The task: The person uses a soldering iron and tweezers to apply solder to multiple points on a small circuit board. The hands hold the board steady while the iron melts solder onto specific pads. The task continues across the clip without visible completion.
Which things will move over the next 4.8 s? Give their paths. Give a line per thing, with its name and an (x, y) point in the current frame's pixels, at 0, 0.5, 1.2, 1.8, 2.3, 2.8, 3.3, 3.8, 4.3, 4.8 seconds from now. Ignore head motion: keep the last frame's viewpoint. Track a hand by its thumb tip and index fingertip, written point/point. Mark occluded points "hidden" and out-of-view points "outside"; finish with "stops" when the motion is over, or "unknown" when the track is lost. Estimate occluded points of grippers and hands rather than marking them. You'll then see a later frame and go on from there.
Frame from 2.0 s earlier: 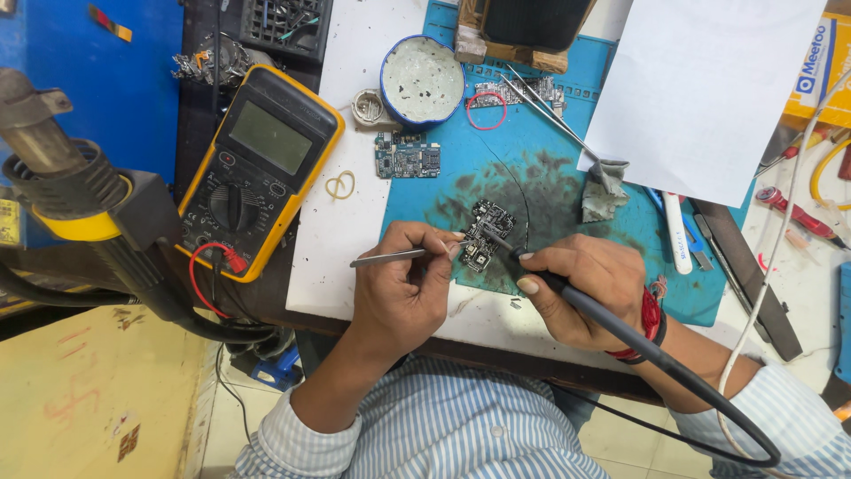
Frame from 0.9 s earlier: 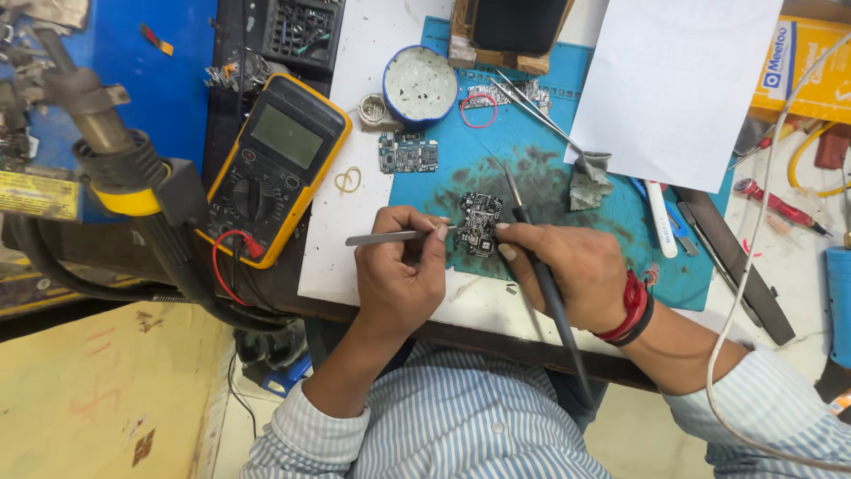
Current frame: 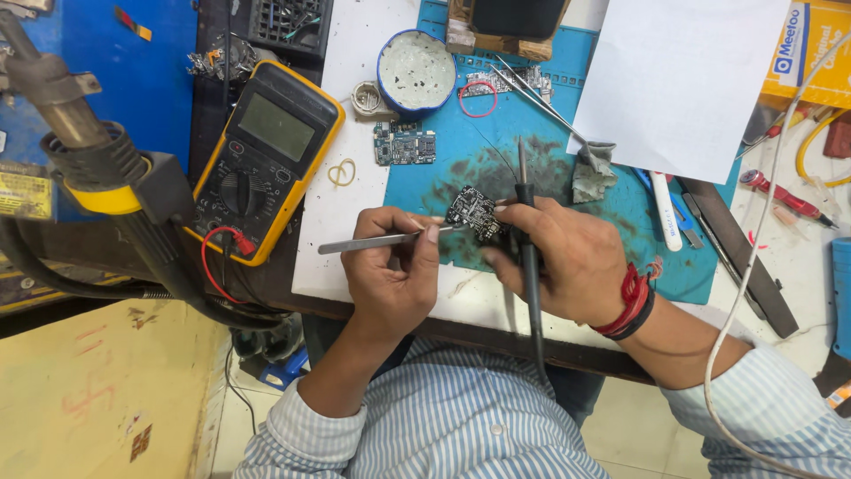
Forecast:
black soldering iron: (529, 261) (575, 254) (576, 273) stops
left hand: (432, 230)/(414, 224) (444, 224)/(431, 220) stops
right hand: (496, 254)/(502, 207) (531, 229)/(529, 197) (521, 247)/(529, 240) (517, 249)/(525, 240) (515, 247)/(525, 238) stops

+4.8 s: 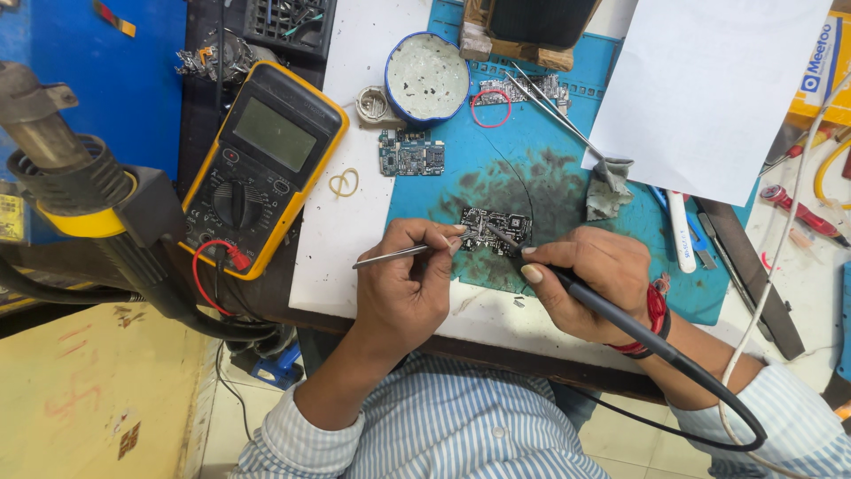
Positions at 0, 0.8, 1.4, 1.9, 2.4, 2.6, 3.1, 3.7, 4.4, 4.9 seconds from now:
black soldering iron: (585, 295) (589, 293) (589, 292) (599, 286) (590, 286) stops
right hand: (527, 265)/(536, 255) (532, 261)/(538, 253) (530, 262)/(538, 252) (534, 267)/(549, 244) (523, 269)/(537, 249) (521, 270)/(535, 248) (521, 269)/(536, 247) stops

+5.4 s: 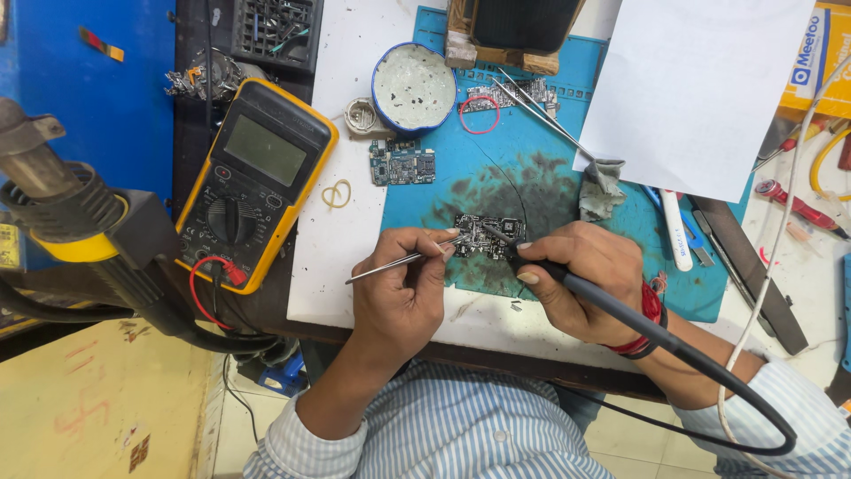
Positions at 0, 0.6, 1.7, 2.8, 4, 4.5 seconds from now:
right hand: (518, 271)/(529, 250) (526, 250)/(526, 230) (523, 275)/(535, 261) (517, 278)/(528, 262) stops

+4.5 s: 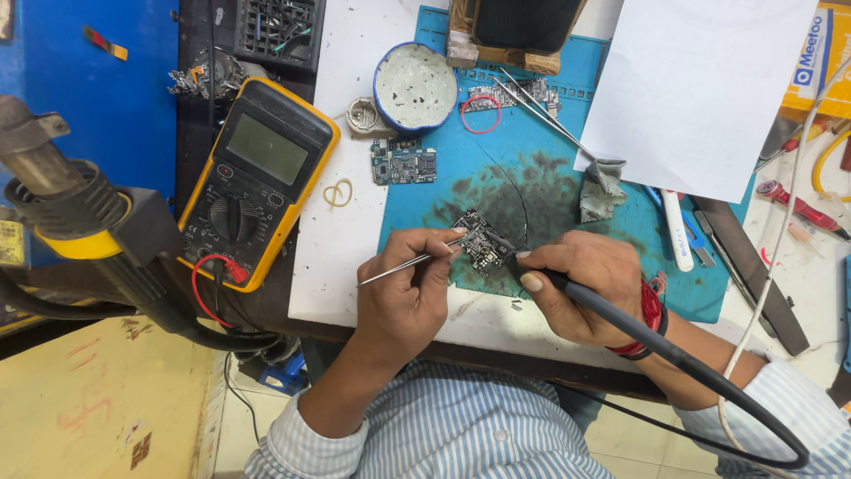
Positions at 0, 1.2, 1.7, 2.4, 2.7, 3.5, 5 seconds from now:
right hand: (523, 273)/(531, 259) (519, 273)/(528, 257) (519, 276)/(527, 260) (520, 273)/(529, 258) (520, 273)/(529, 258) (519, 274)/(528, 259) (533, 259)/(533, 242)

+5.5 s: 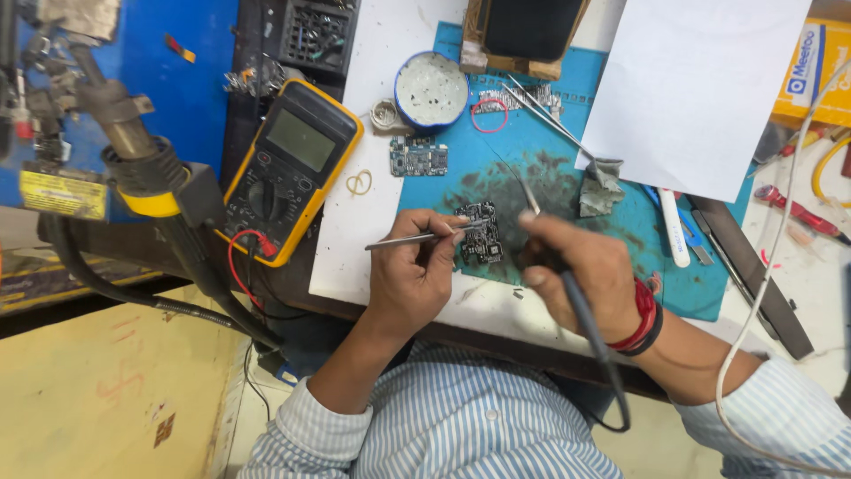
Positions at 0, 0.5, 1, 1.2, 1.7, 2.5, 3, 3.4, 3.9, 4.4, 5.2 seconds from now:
black soldering iron: (569, 282) (603, 269) (598, 271) (598, 270) (601, 270) (602, 273) (603, 274) (601, 274) stops
right hand: (524, 265)/(531, 221) (545, 248)/(551, 237) (536, 254)/(547, 248) (536, 252)/(547, 248) (538, 255)/(549, 251) (540, 258)/(552, 256) (542, 259)/(554, 257) (541, 257)/(554, 257) (539, 257)/(551, 255) stops

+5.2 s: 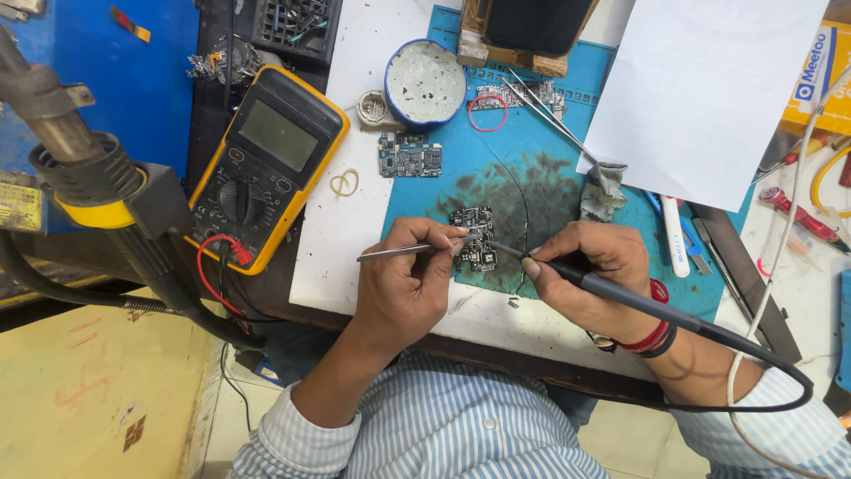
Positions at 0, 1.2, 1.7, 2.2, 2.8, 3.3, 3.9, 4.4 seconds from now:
black soldering iron: (596, 285) (603, 292) (599, 294) (598, 294) (558, 302) (591, 290) stops
right hand: (531, 267)/(543, 263) (540, 273)/(554, 272) (537, 273)/(550, 271) (537, 271)/(550, 269) (510, 274)/(507, 249) (536, 260)/(550, 240) (532, 269)/(543, 263) (524, 273)/(534, 261)

